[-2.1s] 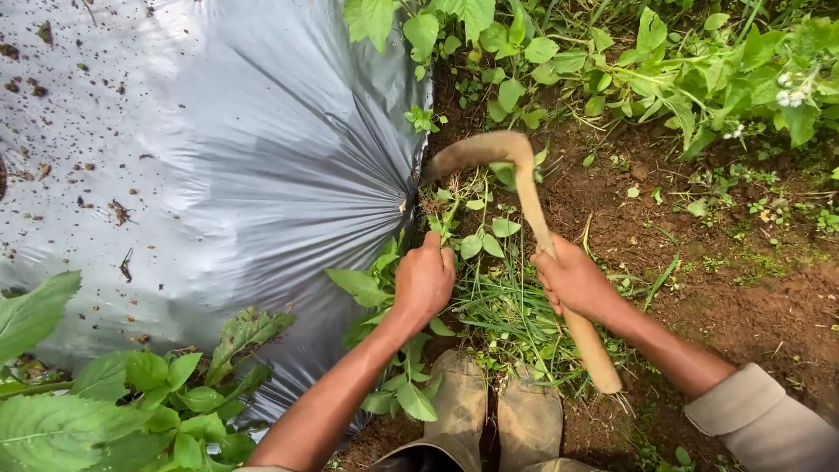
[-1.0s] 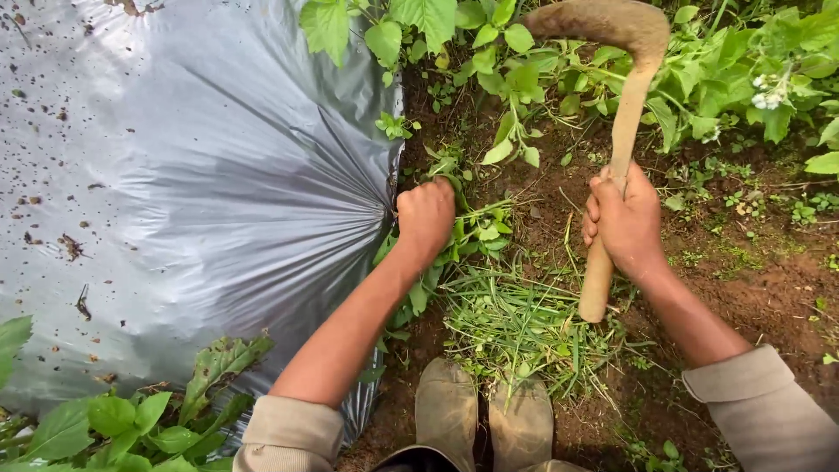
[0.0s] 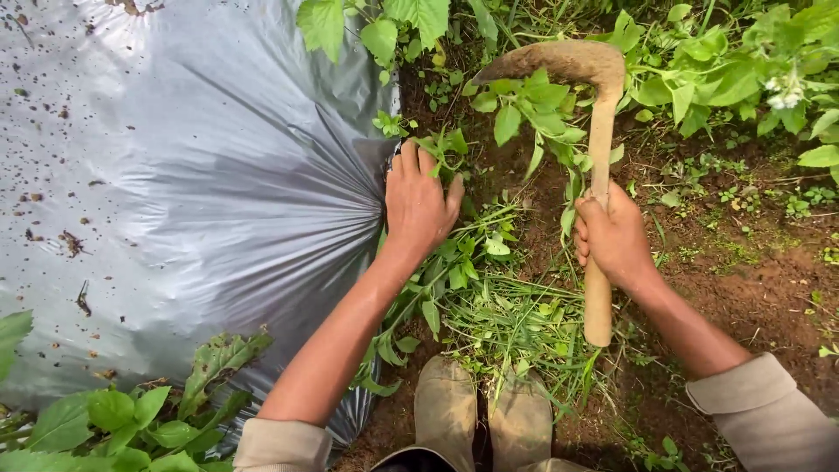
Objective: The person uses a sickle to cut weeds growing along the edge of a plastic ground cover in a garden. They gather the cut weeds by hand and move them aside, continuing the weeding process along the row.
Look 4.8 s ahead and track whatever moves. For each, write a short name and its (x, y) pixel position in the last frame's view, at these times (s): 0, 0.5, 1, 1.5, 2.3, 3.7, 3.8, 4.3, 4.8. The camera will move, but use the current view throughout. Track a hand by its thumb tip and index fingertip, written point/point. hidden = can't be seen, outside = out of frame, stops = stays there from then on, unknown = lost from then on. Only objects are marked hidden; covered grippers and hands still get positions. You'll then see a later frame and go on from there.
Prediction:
sickle with wooden handle: (600, 144) (585, 178) (626, 139) (572, 200) (598, 151) (548, 172) (514, 220) (589, 141) (601, 166)
left hand: (457, 175)/(428, 147) (487, 174)/(476, 163) (421, 193)/(425, 188) (433, 207)/(437, 201) (437, 146)/(444, 139) (469, 221)/(464, 207) (443, 201)/(438, 182) (402, 160)/(407, 161) (489, 243)/(466, 216)
right hand: (584, 202)/(575, 202) (577, 235)/(570, 239) (596, 188)/(588, 190) (568, 244)/(559, 242) (572, 200)/(565, 201) (536, 212)/(531, 215) (530, 251)/(524, 243) (565, 193)/(557, 195) (594, 211)/(584, 194)

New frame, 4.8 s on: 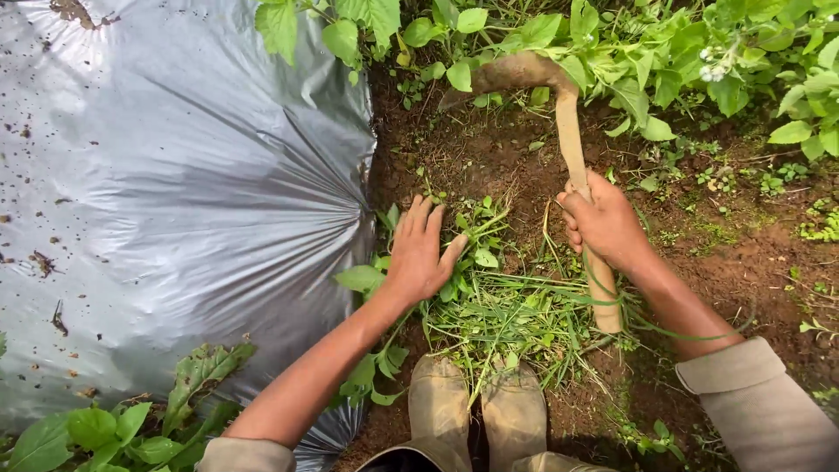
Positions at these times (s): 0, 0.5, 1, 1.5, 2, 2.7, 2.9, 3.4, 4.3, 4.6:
sickle with wooden handle: (573, 155) (571, 188) (651, 131) (681, 147) (629, 248) (613, 268) (624, 253) (671, 215) outside outside
pile of cut grass and weeds: (492, 302) (516, 307) (511, 289) (464, 232) (551, 241) stops
leafy weed stalk: (400, 291) (429, 300) (461, 279) (451, 224) (472, 200) (472, 200) (472, 200) (472, 200) hidden hidden
left hand: (467, 239)/(444, 213) (533, 350)/(521, 253) (523, 295)/(559, 283) (499, 228)/(506, 146) (529, 208)/(520, 208) (527, 202)/(517, 216) (480, 187)/(472, 195) (454, 229)/(444, 228) outside outside
right hand: (568, 200)/(559, 184) (590, 232)/(584, 211) (640, 186)/(631, 182) (657, 191)/(652, 192) (620, 287)/(610, 276) (611, 308)/(604, 300) (625, 295)/(615, 284) (677, 270)/(666, 270) outside outside

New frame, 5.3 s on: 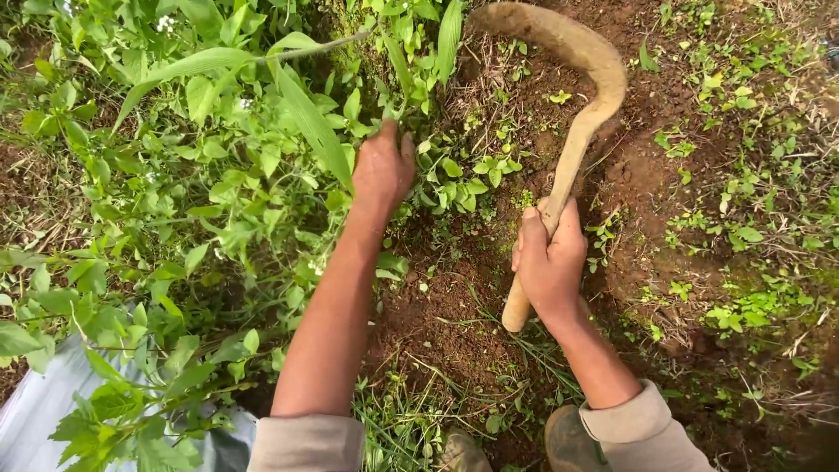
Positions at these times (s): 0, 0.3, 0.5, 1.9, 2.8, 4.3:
sickle with wooden handle: (568, 164) (505, 199) (552, 167) (544, 242) (527, 218) (540, 241)
left hand: (407, 137)/(402, 136) (408, 142)/(400, 136) (411, 140)/(400, 132) (438, 161)/(433, 186) (439, 187)/(426, 174) (495, 229)/(443, 200)
right hand: (530, 214)/(526, 219) (500, 240)/(501, 237) (519, 225)/(515, 229) (524, 281)/(518, 284) (504, 261)/(501, 253) (516, 282)/(513, 287)

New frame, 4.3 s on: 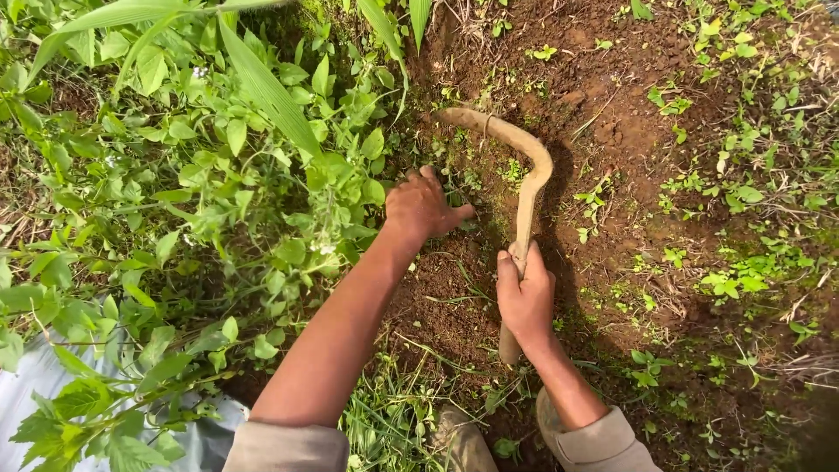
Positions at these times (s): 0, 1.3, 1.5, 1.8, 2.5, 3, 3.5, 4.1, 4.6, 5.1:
sickle with wooden handle: (526, 212) (496, 243) (509, 229) (503, 198) (485, 204) (486, 204) (479, 182) (433, 185) (428, 211) (467, 229)
handful of small weeds: hidden hidden hidden hidden hidden (385, 217) (364, 236) (347, 236) stops
left hand: (479, 202)/(424, 174) (418, 208)/(394, 217) (367, 191)/(349, 209) (413, 178)/(406, 134) (390, 178)/(379, 134) (377, 164)/(390, 113) (380, 203)/(337, 189) (343, 203)/(346, 212) (340, 203)/(346, 210) (347, 208)/(352, 214)
right hand: (503, 257)/(499, 263) (483, 285)/(478, 292) (486, 275)/(483, 278) (483, 242)/(480, 242) (477, 246)/(475, 247) (468, 252)/(469, 254) (454, 229)/(449, 228) (425, 231)/(423, 223) (422, 249)/(425, 252) (458, 275)/(459, 276)

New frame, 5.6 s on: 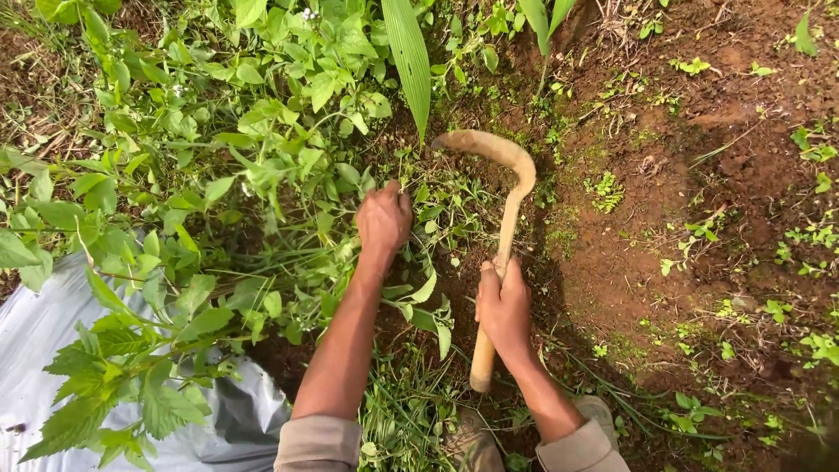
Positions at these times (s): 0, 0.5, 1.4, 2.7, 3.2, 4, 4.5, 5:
sickle with wooden handle: (509, 223) (532, 203) (486, 232) (532, 241) (527, 256) (509, 242) (477, 249) (552, 264)
left hand: (402, 195)/(404, 199) (402, 197)/(405, 203) (391, 199)/(383, 165) (459, 204)/(441, 181) (386, 193)/(396, 174) (430, 194)/(406, 163) (420, 216)/(393, 201) (408, 221)/(394, 221)
right hand: (488, 269)/(483, 271) (494, 252)/(487, 251) (477, 273)/(475, 276) (518, 280)/(513, 281) (513, 296)/(507, 296) (484, 280)/(478, 279) (470, 275)/(465, 278) (489, 293)/(487, 288)

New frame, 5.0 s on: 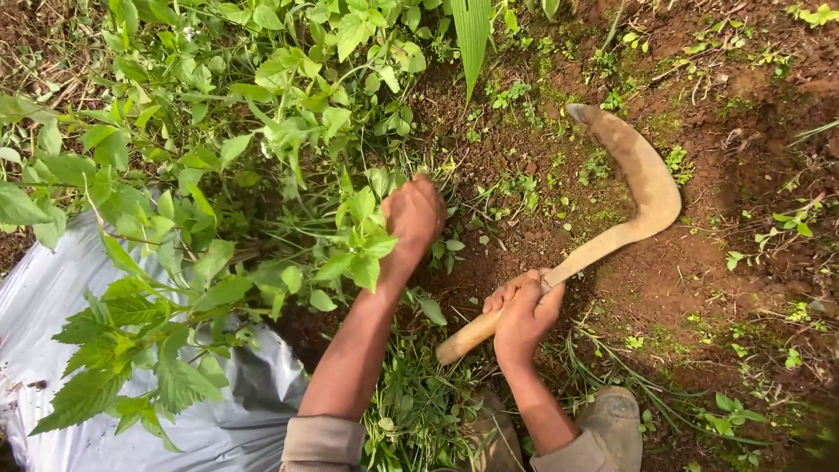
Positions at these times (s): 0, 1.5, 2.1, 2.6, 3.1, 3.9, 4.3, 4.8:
sickle with wooden handle: (596, 249) (495, 223) (562, 238) (514, 268) (553, 264) (495, 234) (485, 247) (530, 185)
handful of small weeds: (406, 197) (408, 198) (412, 199) (407, 200) (406, 198) (415, 201) (410, 214) (380, 228)
left hand: (434, 191)/(418, 190) (425, 196)/(417, 191) (425, 204)/(418, 198) (431, 200)/(425, 200) (428, 197)/(423, 205) (431, 210)/(423, 203) (429, 221)/(421, 218) (455, 259)/(415, 219)
right hand: (521, 277)/(519, 271) (480, 260)/(473, 268) (515, 269)/(510, 273) (489, 298)/(484, 300) (515, 311)/(511, 314) (502, 257)/(495, 265) (485, 284)/(481, 295) (515, 233)/(508, 236)

